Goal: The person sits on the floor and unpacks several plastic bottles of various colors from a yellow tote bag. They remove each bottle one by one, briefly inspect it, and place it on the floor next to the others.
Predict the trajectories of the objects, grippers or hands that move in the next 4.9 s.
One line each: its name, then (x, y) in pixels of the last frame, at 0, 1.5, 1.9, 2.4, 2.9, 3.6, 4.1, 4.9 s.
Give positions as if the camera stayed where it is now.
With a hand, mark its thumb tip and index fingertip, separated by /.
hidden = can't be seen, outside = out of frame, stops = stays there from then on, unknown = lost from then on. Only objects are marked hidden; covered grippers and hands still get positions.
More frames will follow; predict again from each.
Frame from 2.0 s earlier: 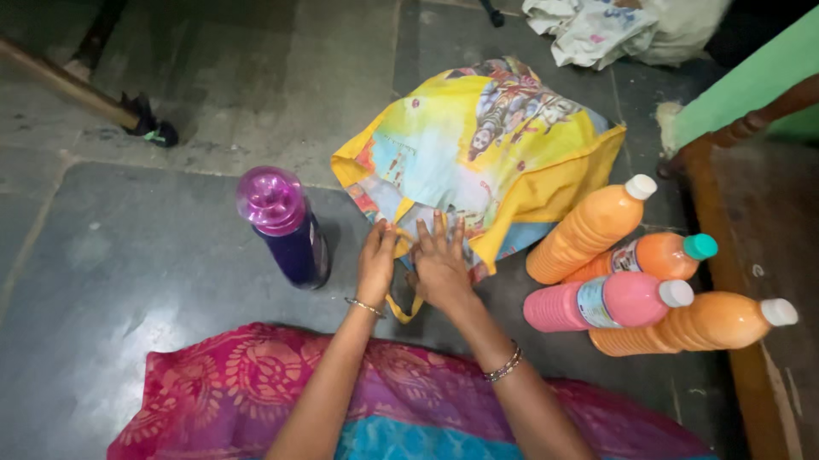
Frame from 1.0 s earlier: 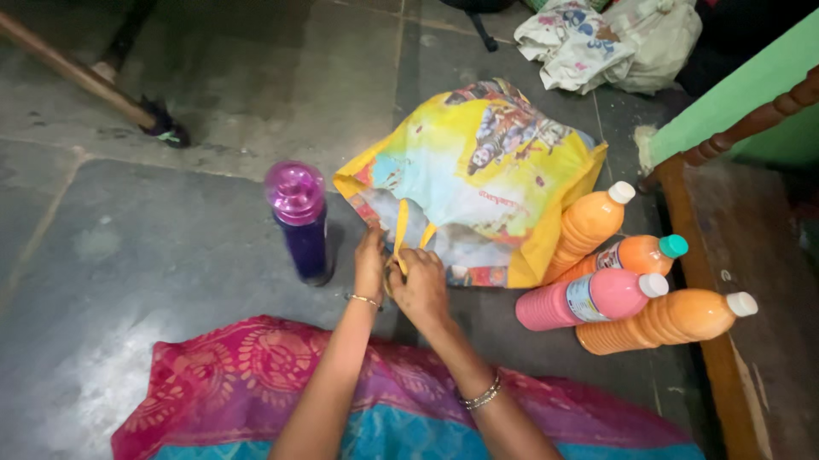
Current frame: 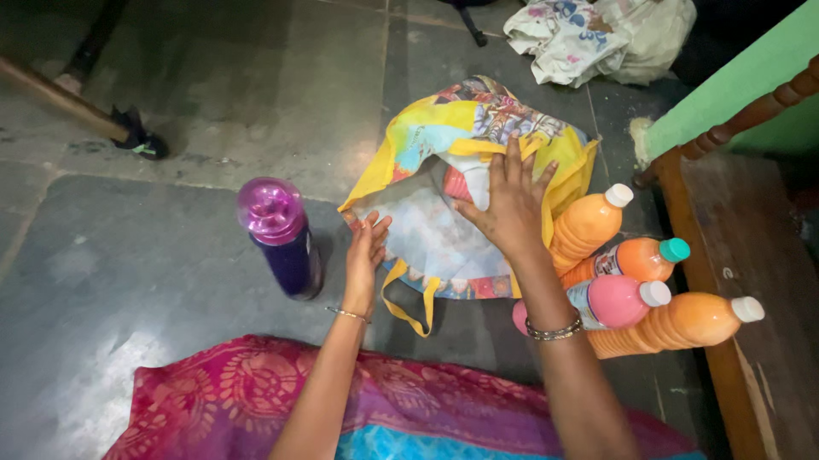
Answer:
yellow printed tote bag: (467, 181) (481, 163) (479, 163) (475, 168) (478, 166) (475, 185) stops
yellow-green Vim pouch: hidden (486, 215) (484, 217) (474, 217) (458, 203) (465, 265) (467, 271) (463, 244)
left hand: (363, 225)/(376, 214) (474, 205)/(465, 205) (474, 207)/(462, 207) (455, 217)/(450, 222) (439, 199)/(428, 204) (488, 219)/(467, 224) (460, 209)/(455, 196) (427, 284)/(433, 263)
right hand: (461, 206)/(499, 156) (516, 202)/(512, 175) (514, 203)/(511, 177) (508, 211)/(507, 182) (477, 237)/(481, 203) (473, 229)/(473, 205) (512, 220)/(508, 211) (519, 212)/(511, 208)

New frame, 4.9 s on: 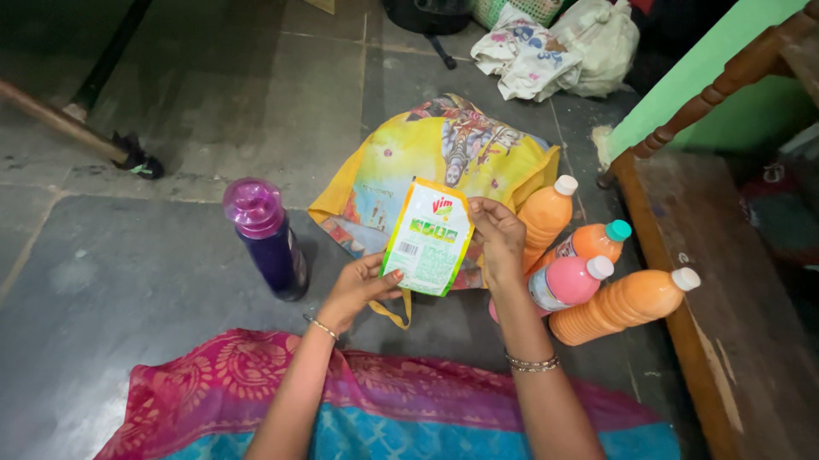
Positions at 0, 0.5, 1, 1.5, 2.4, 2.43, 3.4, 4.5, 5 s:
yellow-green Vim pouch: (429, 238) (427, 233) (426, 250) (424, 249) (426, 246) (425, 246) (424, 246) (509, 220) (662, 197)
left hand: (398, 275)/(405, 258) (396, 269)/(400, 260) (385, 272)/(401, 278) (379, 265)/(384, 248) (385, 276)/(392, 253) (385, 276)/(392, 253) (370, 264)/(365, 227) (423, 225)/(451, 211) (521, 197)/(536, 179)
right hand: (476, 206)/(470, 204) (472, 209)/(469, 204) (471, 207)/(464, 205) (467, 211)/(462, 207) (462, 200)/(457, 194) (461, 200)/(456, 194) (470, 202)/(469, 204) (580, 178)/(571, 189) (729, 207)/(721, 206)

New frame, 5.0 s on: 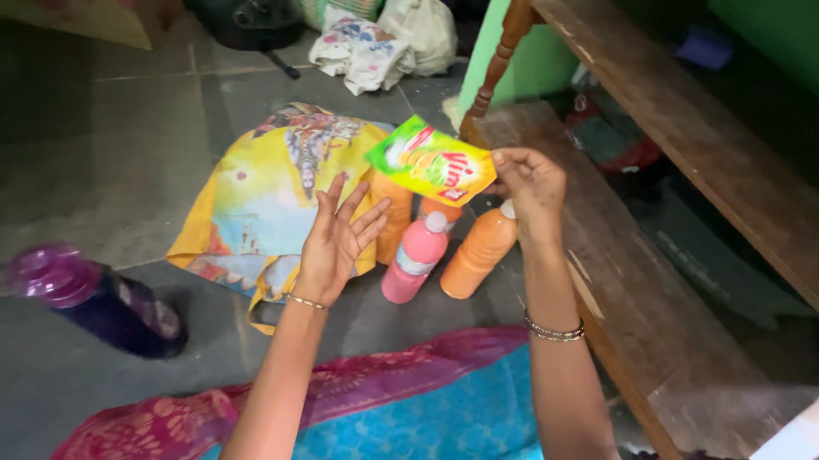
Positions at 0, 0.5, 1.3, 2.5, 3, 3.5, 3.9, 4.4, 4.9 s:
yellow-green Vim pouch: (433, 162) (505, 158) (469, 228) (463, 236) (463, 236) (463, 236) (463, 236) hidden hidden
left hand: (319, 195)/(345, 174) (398, 211)/(391, 184) (412, 223)/(397, 189) (407, 229)/(391, 194) (394, 232)/(371, 196) (356, 246)/(323, 202) (290, 263)/(253, 224) (254, 276)/(217, 248) (271, 284)/(254, 262)
right hand: (498, 155)/(497, 155) (551, 170)/(549, 171) (508, 227)/(506, 224) (521, 230)/(521, 236) (550, 210)/(551, 211) (420, 203)/(422, 198) (334, 225)/(334, 219) (304, 273)/(301, 264) (300, 286)/(303, 249)

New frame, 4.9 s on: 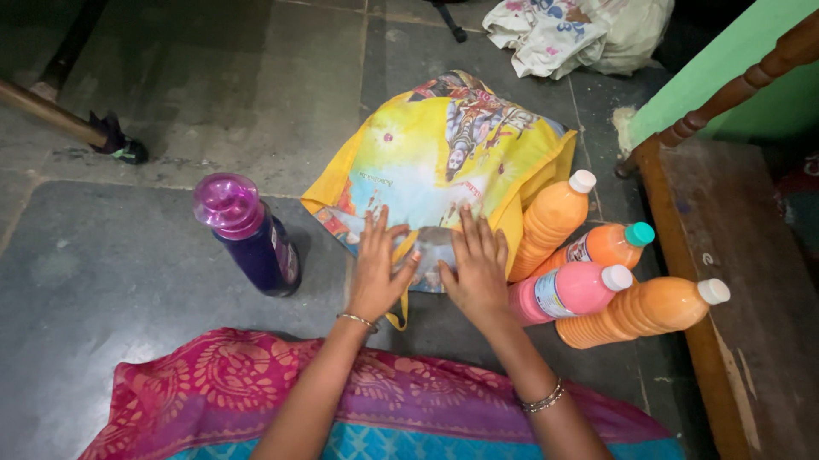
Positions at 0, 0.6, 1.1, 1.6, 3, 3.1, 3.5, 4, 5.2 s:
pink bottle with white cap: hidden (440, 179) (440, 179) (440, 179) (447, 175) (446, 174) (445, 178) (444, 206) (424, 238)
left hand: (418, 255)/(406, 227) (414, 180)/(404, 156) (404, 161)/(415, 160) (423, 116)/(437, 110) (427, 194)/(436, 153) (432, 194)/(436, 149) (435, 194)/(443, 157) (427, 232)/(425, 193) (413, 271)/(402, 228)
right hand: (441, 265)/(455, 228) (454, 215)/(469, 184) (486, 197)/(477, 172) (446, 194)/(442, 175) (481, 180)/(480, 154) (481, 183)/(480, 155) (481, 191)/(483, 161) (484, 203)/(484, 174) (470, 241)/(473, 203)

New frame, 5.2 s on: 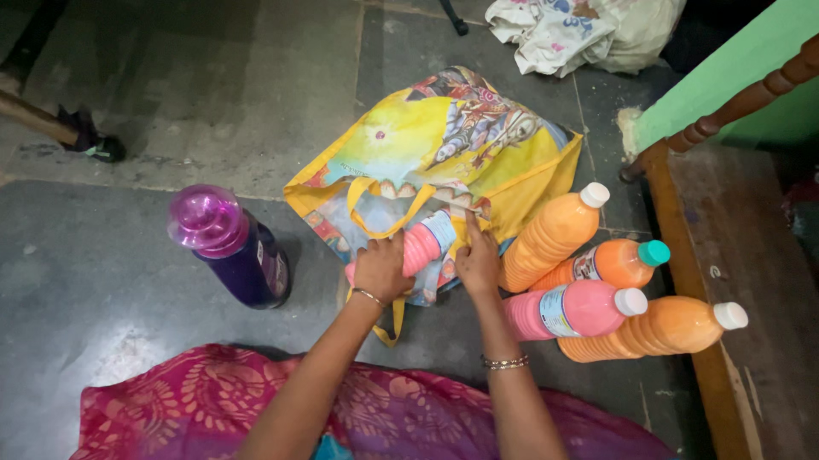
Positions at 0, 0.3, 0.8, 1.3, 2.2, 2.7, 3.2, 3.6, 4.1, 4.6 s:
pink bottle with white cap: (418, 245) (418, 249) (402, 257) (403, 250) (390, 230) (409, 236) (419, 242) (430, 249) (425, 254) (419, 243)
left hand: (407, 279)/(396, 233) (405, 282)/(396, 236) (389, 296)/(368, 246) (411, 304)/(378, 249) (373, 277)/(369, 237) (383, 285)/(384, 240) (405, 290)/(388, 237) (429, 288)/(402, 231) (432, 285)/(397, 221) (434, 257)/(396, 209)
right hand: (467, 248)/(471, 209) (472, 244)/(478, 205) (478, 234)/(494, 194) (436, 270)/(439, 229) (375, 304)/(411, 245) (387, 295)/(424, 246) (392, 294)/(436, 240) (398, 276)/(417, 248) (397, 273)/(425, 237) (397, 257)/(445, 208)

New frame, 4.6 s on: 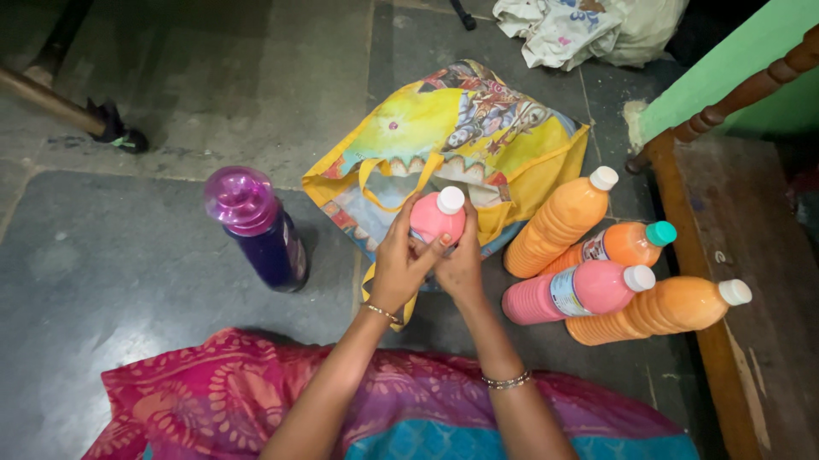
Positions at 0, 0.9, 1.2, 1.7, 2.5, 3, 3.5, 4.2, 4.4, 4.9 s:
left hand: (449, 240)/(412, 195) (437, 227)/(405, 191) (433, 220)/(409, 191) (432, 227)/(408, 195) (424, 232)/(411, 199) (428, 235)/(414, 197) (427, 231)/(408, 201) (421, 233)/(412, 228) (427, 235)/(398, 210) (453, 240)/(406, 198)

